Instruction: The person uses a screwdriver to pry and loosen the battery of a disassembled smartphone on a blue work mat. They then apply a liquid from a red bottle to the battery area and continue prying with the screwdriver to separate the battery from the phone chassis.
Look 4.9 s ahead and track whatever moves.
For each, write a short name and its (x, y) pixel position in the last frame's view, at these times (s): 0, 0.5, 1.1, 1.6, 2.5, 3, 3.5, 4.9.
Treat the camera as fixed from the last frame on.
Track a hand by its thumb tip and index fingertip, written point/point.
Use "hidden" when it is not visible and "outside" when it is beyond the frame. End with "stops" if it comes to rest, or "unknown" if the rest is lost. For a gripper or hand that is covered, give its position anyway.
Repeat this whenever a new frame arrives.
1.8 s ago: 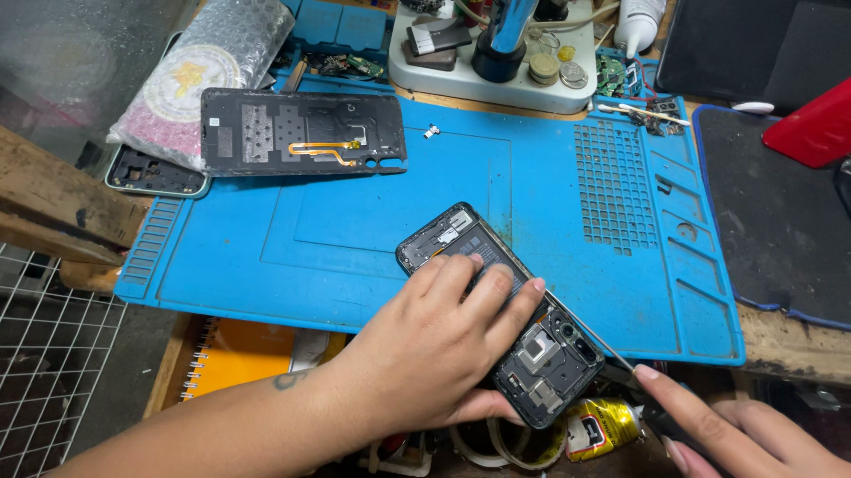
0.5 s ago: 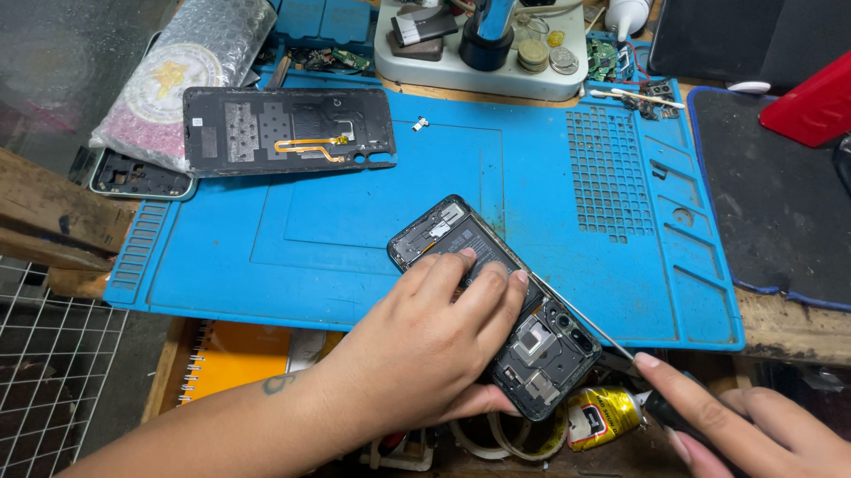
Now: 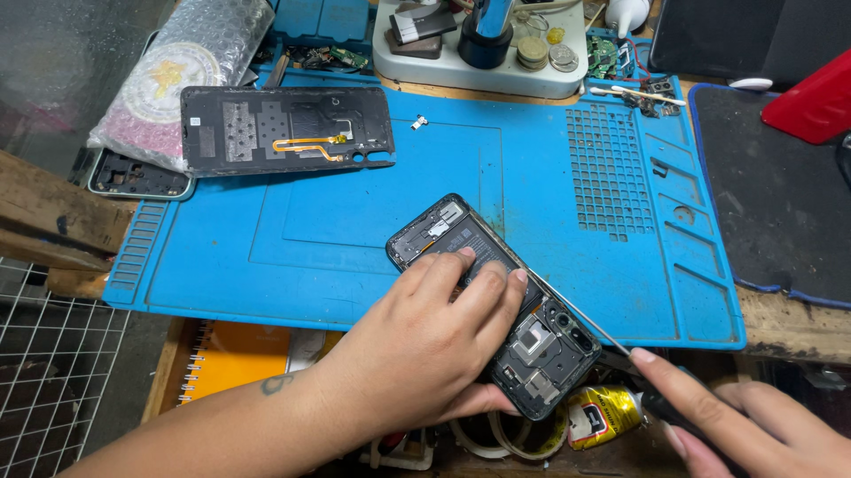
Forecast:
black-handled screwdriver with brass collar: (642, 365) (638, 365) (638, 365) (640, 371) (635, 373) (640, 408) (648, 415) (654, 387)
left hand: (508, 412)/(519, 276) (507, 412)/(516, 276) (504, 412)/(516, 276) (506, 413)/(514, 276) (520, 406)/(507, 263) (476, 326)/(507, 296) (474, 349)/(502, 312) (468, 322)/(501, 287)
right hand: (681, 433)/(659, 373) (675, 439)/(652, 372) (692, 444)/(655, 378) (686, 445)/(668, 363) (682, 454)/(664, 373) (681, 464)/(667, 385) (709, 458)/(683, 412) (688, 437)/(680, 381)

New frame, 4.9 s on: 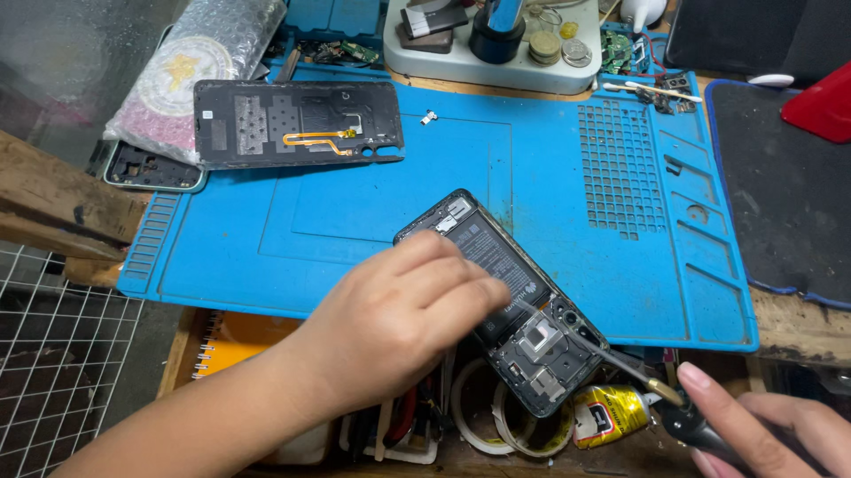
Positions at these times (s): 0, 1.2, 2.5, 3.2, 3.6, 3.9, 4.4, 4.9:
black-handled screwdriver with brass collar: (662, 389) (653, 407) (667, 347) (664, 346) (664, 343) (653, 343) (655, 335) (646, 329)
left hand: (474, 318)/(508, 284) (472, 348)/(474, 331) (504, 373)/(526, 299) (510, 371)/(529, 295) stops
right hand: (696, 440)/(689, 383) (696, 462)/(681, 405) (700, 409)/(694, 346) (699, 407)/(690, 342) (698, 405)/(687, 335) (687, 406)/(679, 344) (689, 400)/(683, 332) (687, 396)/(677, 329)

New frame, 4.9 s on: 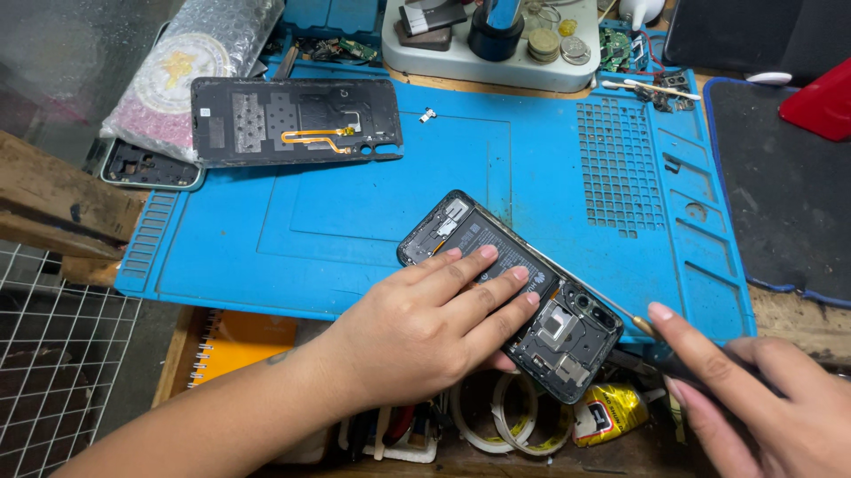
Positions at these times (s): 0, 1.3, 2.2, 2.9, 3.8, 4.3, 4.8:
black-handled screwdriver with brass collar: (645, 327) (651, 339) (668, 335) (664, 334) (665, 332) (660, 325) (665, 334)
left hand: (511, 372)/(527, 296) (524, 381)/(527, 301) (558, 398)/(537, 318) (561, 398)/(536, 321) stops
right hand: (685, 393)/(676, 326) (681, 400)/(675, 335) (697, 387)/(689, 328) (692, 389)/(687, 329) (697, 388)/(686, 328) (691, 384)/(684, 324) (702, 392)/(685, 328)

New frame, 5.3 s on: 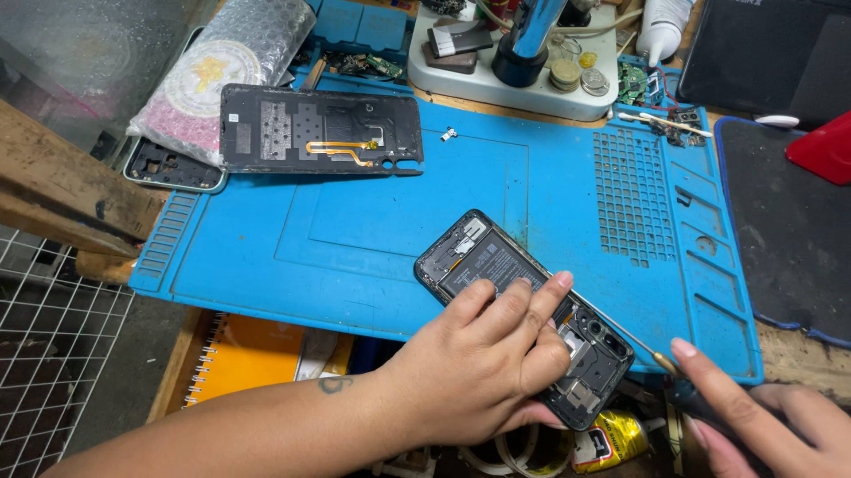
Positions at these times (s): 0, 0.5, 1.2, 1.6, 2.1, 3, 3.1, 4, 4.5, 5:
black-handled screwdriver with brass collar: (666, 364) (666, 369) (664, 365) (662, 365) (656, 360) (645, 351) (643, 348) (642, 354) stops
right hand: (703, 427)/(688, 363) (690, 429)/(689, 368) (687, 429)/(687, 365) (691, 429)/(688, 366) (686, 428)/(676, 362) (675, 417)/(669, 353) (675, 413)/(668, 353) (667, 418)/(667, 353) (668, 415)/(669, 352) (671, 426)/(673, 358)

